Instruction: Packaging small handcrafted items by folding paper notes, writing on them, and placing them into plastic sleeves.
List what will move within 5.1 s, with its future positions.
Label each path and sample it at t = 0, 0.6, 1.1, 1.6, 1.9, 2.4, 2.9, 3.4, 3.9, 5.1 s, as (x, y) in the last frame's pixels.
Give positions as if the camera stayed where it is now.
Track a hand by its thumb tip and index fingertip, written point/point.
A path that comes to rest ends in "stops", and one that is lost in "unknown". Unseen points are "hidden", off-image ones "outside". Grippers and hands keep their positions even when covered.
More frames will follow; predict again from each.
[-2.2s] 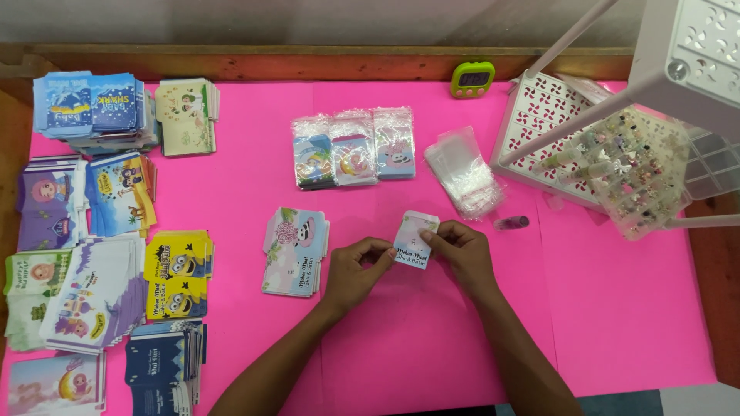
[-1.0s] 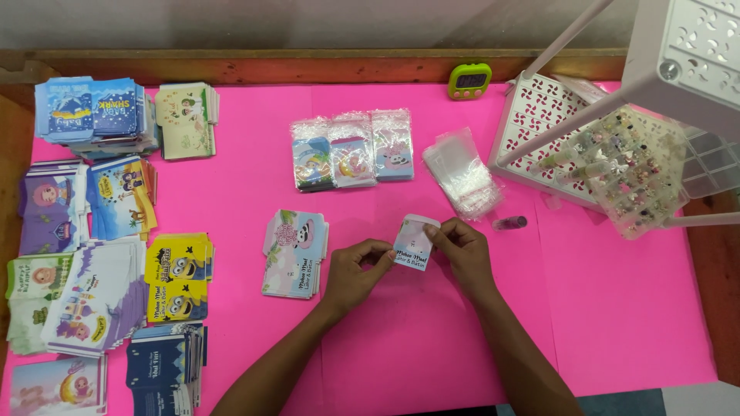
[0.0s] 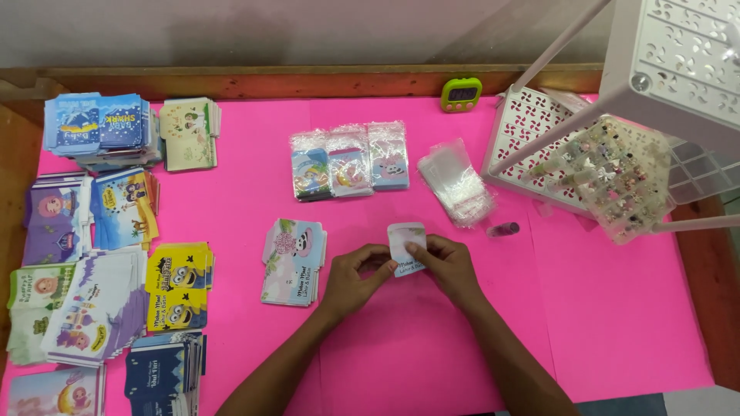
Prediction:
folded panda paper envelope: (407, 248) (398, 271) (390, 287) (365, 258) (390, 253) (394, 274) (392, 287) (383, 280) (368, 254) (399, 238)
left hand: (396, 263)/(396, 253) (394, 259)/(392, 247) (385, 255)/(388, 258) (345, 237)/(351, 239) (404, 277)/(401, 276) (381, 250)/(383, 240) (390, 260)/(387, 260) (372, 249)/(371, 256) (341, 236)/(347, 246) (385, 257)/(377, 241)
right hand: (407, 247)/(404, 249) (407, 254)/(399, 255) (396, 260)/(393, 270) (405, 260)/(406, 265) (402, 248)/(393, 263) (401, 257)/(390, 263) (396, 265)/(393, 277) (394, 267)/(398, 282) (397, 258)/(396, 247) (398, 258)/(417, 223)

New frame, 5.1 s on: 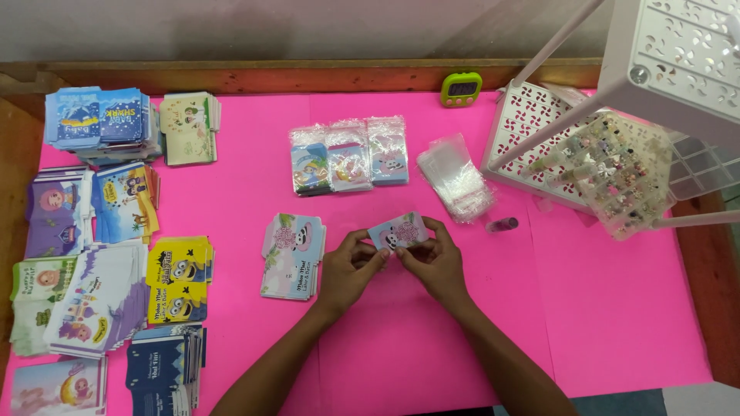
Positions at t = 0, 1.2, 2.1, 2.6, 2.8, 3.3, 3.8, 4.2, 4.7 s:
folded panda paper envelope: (398, 233) (398, 272) (385, 277) (384, 265) (384, 274) (379, 283) (394, 262) (393, 285) (370, 255)
left hand: (385, 253)/(377, 236) (391, 253)/(383, 245) (380, 246)/(378, 248) (383, 254)/(381, 245) (384, 252)/(383, 245) (382, 254)/(382, 254) (375, 248)/(372, 244) (388, 257)/(385, 258) (343, 232)/(352, 239)
right hand: (397, 253)/(417, 219) (397, 255)/(393, 258) (396, 256)/(396, 246) (397, 256)/(396, 244) (397, 257)/(391, 254) (396, 260)/(394, 270) (405, 245)/(398, 246) (392, 261)/(387, 262) (414, 255)/(414, 260)

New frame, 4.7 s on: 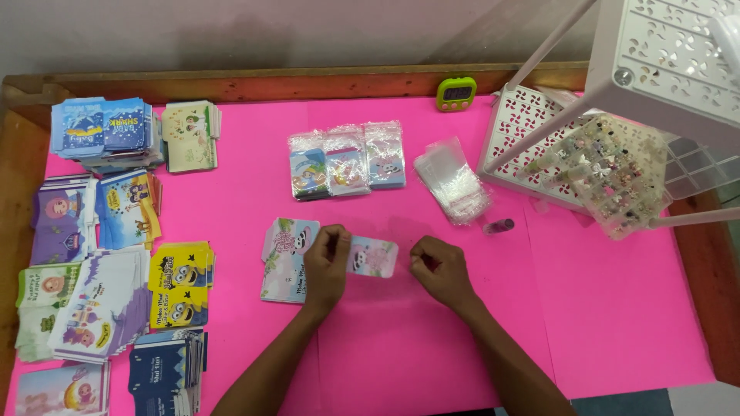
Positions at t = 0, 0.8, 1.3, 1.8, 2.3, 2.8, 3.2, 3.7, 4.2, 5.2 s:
folded panda paper envelope: (369, 257) (397, 237) (397, 244) (406, 256) (402, 257) (402, 256) (404, 244) (400, 244) (391, 252) (381, 241)
clear plastic sleeve: hidden hidden hidden (450, 174) (398, 214) (352, 234) (358, 231) (355, 232) (356, 235) (371, 234)
left hand: (342, 234)/(350, 240) (385, 250)/(383, 250) (380, 248)/(380, 247) (385, 253)/(377, 235) (379, 250)/(371, 227) (357, 235)/(358, 223) (356, 232)/(357, 223) (363, 235)/(364, 225) (371, 240)/(369, 228) (379, 244)/(371, 232)
right hand: (413, 256)/(412, 261) (394, 259)/(408, 227) (441, 225)/(448, 205) (422, 220)/(447, 194) (392, 258)/(399, 222) (396, 264)/(402, 229) (407, 246)/(409, 229) (415, 241)/(422, 227) (402, 247)/(405, 233) (404, 247)/(420, 226)

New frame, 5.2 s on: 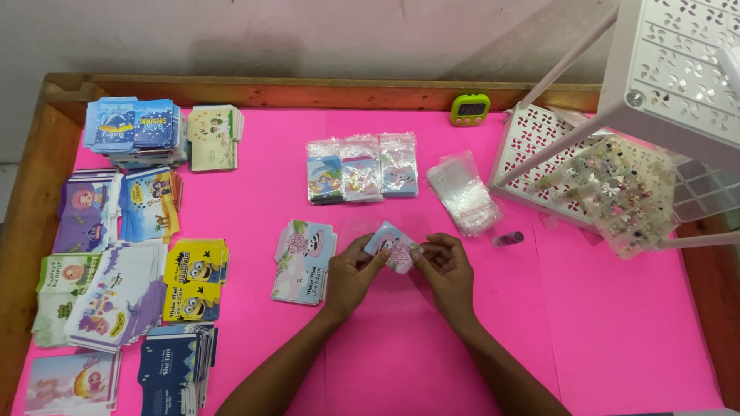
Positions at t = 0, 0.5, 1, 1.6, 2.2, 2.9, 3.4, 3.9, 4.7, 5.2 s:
folded panda paper envelope: (392, 247) (389, 250) (391, 246) (390, 242) (389, 240) (373, 232) (409, 255) (403, 248) (402, 234) (401, 233)
clear plastic sleeve: (382, 240) (387, 242) (390, 243) (391, 242) (391, 240) (385, 227) (409, 247) (403, 240) (402, 228) (401, 227)
left hand: (390, 250)/(382, 238) (396, 251)/(389, 248) (385, 248)/(385, 236) (391, 252)/(384, 252) (394, 255)/(385, 256) (378, 245)/(373, 237) (395, 260)/(392, 252) (388, 253)/(385, 248) (392, 251)/(386, 240) (391, 253)/(388, 248)
right hand: (414, 255)/(431, 236) (413, 256)/(432, 236) (415, 254)/(436, 235) (417, 256)/(437, 235) (416, 258)/(437, 236) (439, 242)/(455, 229) (420, 250)/(424, 249) (412, 251)/(413, 250) (416, 250)/(418, 245) (410, 254)/(413, 245)

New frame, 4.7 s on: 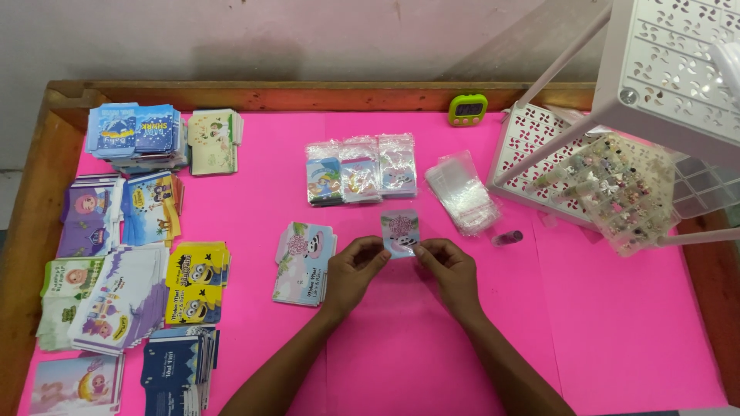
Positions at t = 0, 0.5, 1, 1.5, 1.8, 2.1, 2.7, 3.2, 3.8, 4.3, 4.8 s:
folded panda paper envelope: (400, 235) (399, 233) (412, 203) (392, 177) stops
clear plastic sleeve: (400, 229) (399, 228) (413, 197) (392, 169) stops
unfolded panda paper envelope: (303, 263) (303, 263) (303, 263) (303, 263) (303, 263) (303, 263) (303, 263) (303, 263) (301, 264) (300, 265) (389, 249)
left hand: (390, 251)/(385, 240) (390, 254)/(387, 249) (386, 256)/(383, 241) (388, 259)/(386, 248) (387, 258)/(387, 247) (388, 258)/(388, 248) (388, 259)/(388, 249) (388, 261)/(388, 252) (306, 230)/(301, 218) (299, 234)/(295, 229) (390, 278)/(387, 278)
right hand: (415, 250)/(417, 245) (409, 254)/(412, 245) (420, 226)/(430, 212) (402, 193)/(413, 186) (401, 196)/(409, 188) (391, 196)/(390, 182) (394, 194)/(393, 185) (398, 198)/(393, 183) (411, 260)/(404, 247) (424, 250)/(419, 240) (473, 251)/(495, 248)

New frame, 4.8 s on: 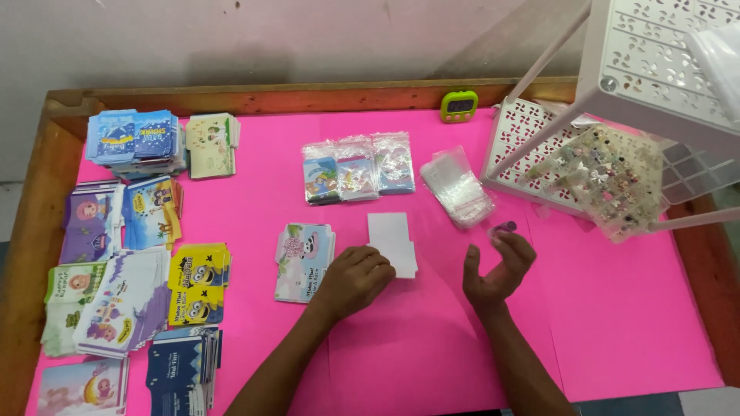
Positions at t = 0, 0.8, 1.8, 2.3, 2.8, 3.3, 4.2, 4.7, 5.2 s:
purple glue stick: (503, 229) (486, 237) (434, 285) (429, 258) (419, 247) (428, 291) (425, 256) (419, 250) (418, 295)
left hand: (392, 273)/(388, 273) (389, 273)/(396, 259) (396, 274)/(400, 264) (396, 276)/(402, 267) (396, 275)/(402, 267) (395, 273)/(401, 266) (395, 276)/(402, 267) (397, 275)/(387, 247) (383, 261)/(384, 246)
right hand: (472, 242)/(493, 238) (472, 241)/(492, 230) (423, 287)/(427, 275) (418, 259)/(421, 247) (410, 247)/(411, 236) (421, 293)/(417, 276) (416, 259)/(416, 248) (410, 250)/(411, 239) (406, 296)/(408, 285)

